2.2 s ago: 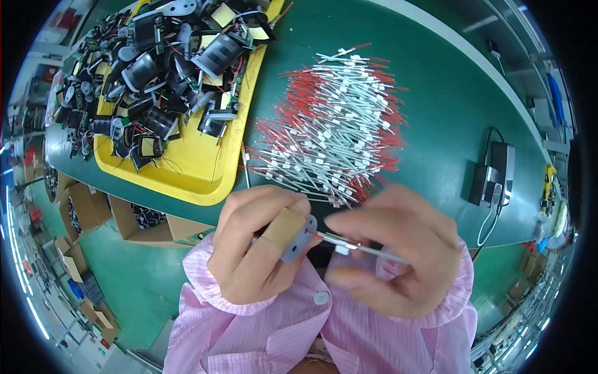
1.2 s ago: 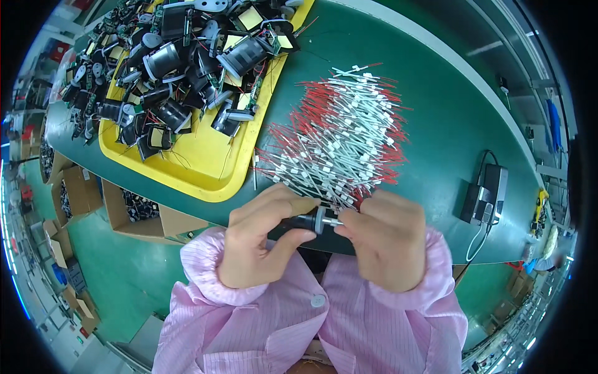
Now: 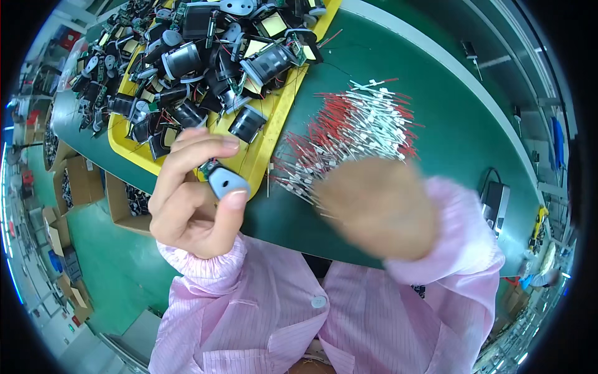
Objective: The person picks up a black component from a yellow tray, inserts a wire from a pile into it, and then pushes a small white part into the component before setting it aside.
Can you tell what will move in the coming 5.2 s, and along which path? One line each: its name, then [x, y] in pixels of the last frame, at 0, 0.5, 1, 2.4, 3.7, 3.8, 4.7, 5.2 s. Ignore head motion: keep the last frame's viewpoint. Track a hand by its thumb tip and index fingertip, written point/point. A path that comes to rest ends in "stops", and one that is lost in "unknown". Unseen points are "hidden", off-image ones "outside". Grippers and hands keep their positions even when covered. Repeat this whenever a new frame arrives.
black component with grey end cap: [222, 179] [205, 221] [266, 178] [338, 253] [328, 256] [329, 255] [320, 253] [318, 255]
white tube with red wires: hidden hidden [396, 166] [425, 252] [412, 265] [414, 262] [393, 271] [385, 278]
left hand: [250, 188]/[217, 197] [207, 254]/[203, 175] [290, 189]/[286, 177] [357, 263]/[343, 233] [352, 264]/[329, 242] [351, 262]/[329, 242] [346, 265]/[320, 240] [342, 267]/[319, 243]
right hand: [339, 210]/[337, 203] [300, 241]/[294, 234] [415, 157]/[407, 151] [383, 255]/[391, 249] [373, 262]/[379, 256] [375, 260]/[381, 254] [356, 264]/[365, 259] [354, 264]/[360, 260]

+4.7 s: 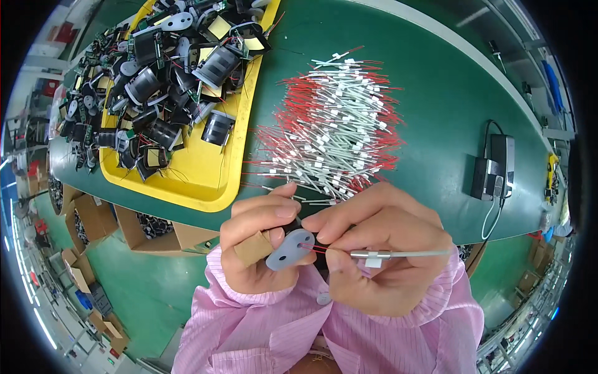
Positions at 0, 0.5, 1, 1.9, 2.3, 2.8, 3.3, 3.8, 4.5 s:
black component with grey end cap: [290, 247] [287, 249] [285, 250] [285, 243] [284, 242] [282, 242] [282, 232] [295, 224] [308, 205]
white tube with red wires: [374, 255] [369, 263] [364, 275] [359, 264] [357, 258] [346, 255] [297, 233] [313, 223] [320, 204]
left hand: [329, 254]/[282, 234] [325, 256]/[281, 237] [325, 260]/[280, 238] [319, 249]/[279, 230] [318, 247]/[280, 231] [314, 248]/[279, 230] [313, 235]/[286, 206] [314, 234]/[306, 199] [315, 224]/[303, 184]
right hand: [329, 253]/[336, 247] [330, 254]/[331, 249] [323, 258]/[330, 252] [319, 248]/[329, 244] [319, 250]/[325, 241] [316, 248]/[322, 241] [332, 257]/[317, 233] [347, 232]/[346, 213] [344, 210]/[340, 201]

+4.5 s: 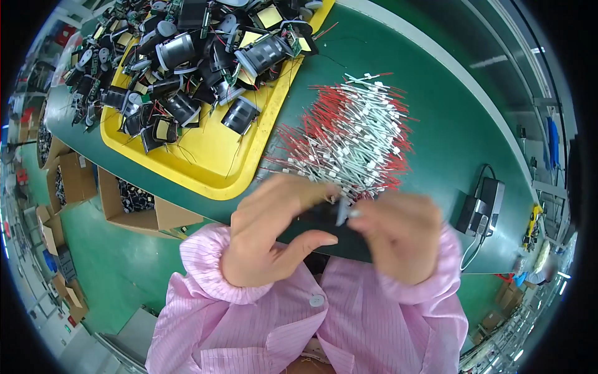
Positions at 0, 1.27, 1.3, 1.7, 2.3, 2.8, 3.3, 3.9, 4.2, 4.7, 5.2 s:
black component with grey end cap: [335, 212] [487, 98] stops
black component with grey end cap: [240, 115] [175, 140] [176, 141] [185, 194] [309, 249] [337, 266] [335, 270] [336, 273] [341, 273] [342, 271] [332, 264]
white tube with red wires: [354, 214] [507, 91] stops
white tube with red wires: hidden hidden hidden hidden [383, 248] [418, 236] [410, 273] [399, 284] [390, 293] [381, 300] [365, 284]
left hand: [329, 231]/[332, 191] [168, 143]/[175, 108] [168, 143]/[175, 108] [177, 181]/[184, 150] [326, 272]/[324, 265] [343, 275]/[333, 226] [342, 286]/[327, 242] [338, 289]/[328, 245] [340, 289]/[333, 246] [334, 288]/[335, 249] [336, 276]/[340, 228]
right hand: [358, 222]/[358, 214] [311, 215]/[312, 208] [312, 215]/[312, 208] [295, 278]/[288, 272] [361, 262]/[366, 233] [378, 242]/[385, 233] [358, 269]/[372, 259] [360, 272]/[366, 265] [353, 273]/[359, 264] [349, 273]/[362, 267] [343, 269]/[353, 251]

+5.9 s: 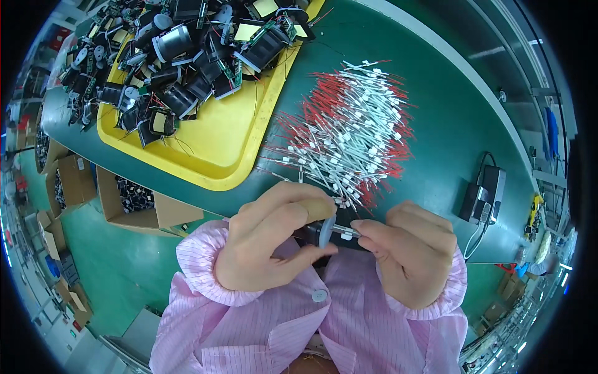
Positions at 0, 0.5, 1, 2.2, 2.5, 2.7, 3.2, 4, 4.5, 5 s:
black component with grey end cap: [320, 232] [327, 211] [443, 33] [484, 42] stops
black component with grey end cap: [179, 99] [179, 99] hidden hidden [167, 136] [234, 186] [281, 231] [317, 219] [320, 234] [322, 239]
white tube with red wires: [347, 232] [339, 223] [457, 45] [489, 58] stops
white tube with red wires: hidden hidden hidden [369, 191] [376, 183] [374, 199] [376, 205] [407, 212] [406, 239] [397, 256]
left hand: [329, 245]/[331, 207] [320, 232]/[325, 202] [185, 115]/[176, 84] [190, 136]/[202, 111] [146, 149]/[140, 119] [188, 154]/[250, 141] [318, 231]/[319, 226] [326, 227]/[321, 194] [327, 237]/[318, 212] [312, 229]/[319, 217]
right hand: [360, 246]/[364, 230] [350, 229]/[355, 217] [461, 40]/[455, 48] [366, 191]/[355, 179] [378, 192]/[371, 180] [380, 200]/[373, 183] [367, 219]/[370, 187] [356, 223]/[365, 211] [349, 236]/[362, 226] [354, 247]/[360, 238]

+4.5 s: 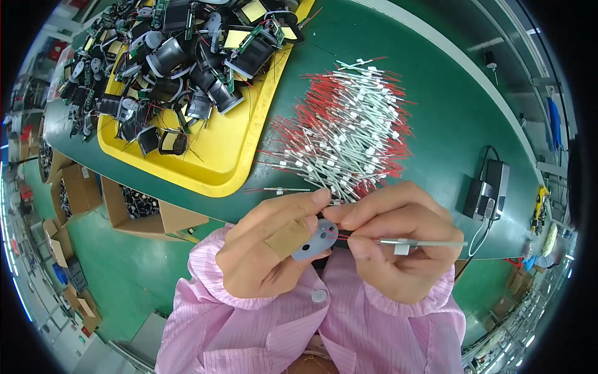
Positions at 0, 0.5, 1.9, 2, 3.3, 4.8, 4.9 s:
black component with grey end cap: [316, 239] [319, 243] [314, 247] [314, 248] [305, 219] [461, 28] [461, 28]
black component with grey end cap: [173, 142] [173, 142] [173, 142] [173, 142] [173, 142] [183, 199] [181, 182]
white tube with red wires: [402, 244] [394, 257] [350, 275] [346, 274] [321, 214] [472, 48] [472, 48]
left hand: [325, 241]/[313, 218] [309, 234]/[314, 223] [316, 236]/[315, 226] [315, 236]/[315, 224] [312, 235]/[310, 203] [184, 207]/[152, 152] [186, 202]/[155, 149]
right hand: [345, 241]/[356, 232] [350, 252]/[355, 244] [333, 252]/[341, 241] [328, 250]/[337, 236] [340, 234]/[341, 215] [290, 204]/[287, 194] [292, 207]/[295, 200]

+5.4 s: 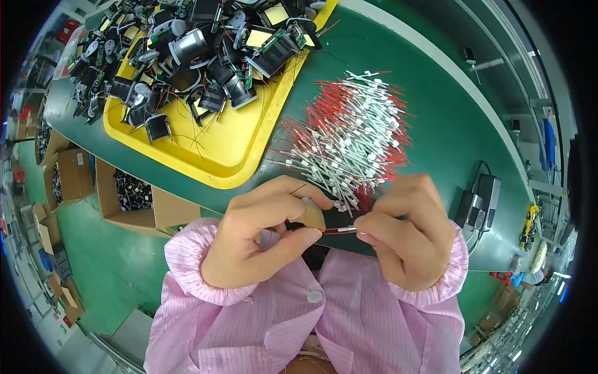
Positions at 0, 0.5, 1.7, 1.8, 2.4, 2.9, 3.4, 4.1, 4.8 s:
black component with grey end cap: [297, 219] [313, 219] [323, 241] [324, 242] [313, 241] [314, 243] [307, 243] [303, 235] [318, 220]
white tube with red wires: [347, 230] [388, 231] [406, 235] [406, 238] [393, 239] [384, 251] [367, 259] [348, 233] [338, 211]
left hand: [312, 242]/[316, 229] [326, 243]/[332, 232] [330, 278]/[310, 233] [330, 280]/[310, 236] [317, 279]/[302, 237] [314, 278]/[301, 239] [315, 273]/[299, 240] [318, 267]/[315, 204] [314, 242]/[324, 195]
right hand: [364, 235]/[359, 222] [347, 246]/[352, 233] [356, 248]/[357, 242] [351, 249]/[354, 242] [339, 250]/[344, 240] [339, 251]/[346, 244] [336, 249]/[340, 246] [341, 254]/[340, 230] [356, 236]/[350, 209]

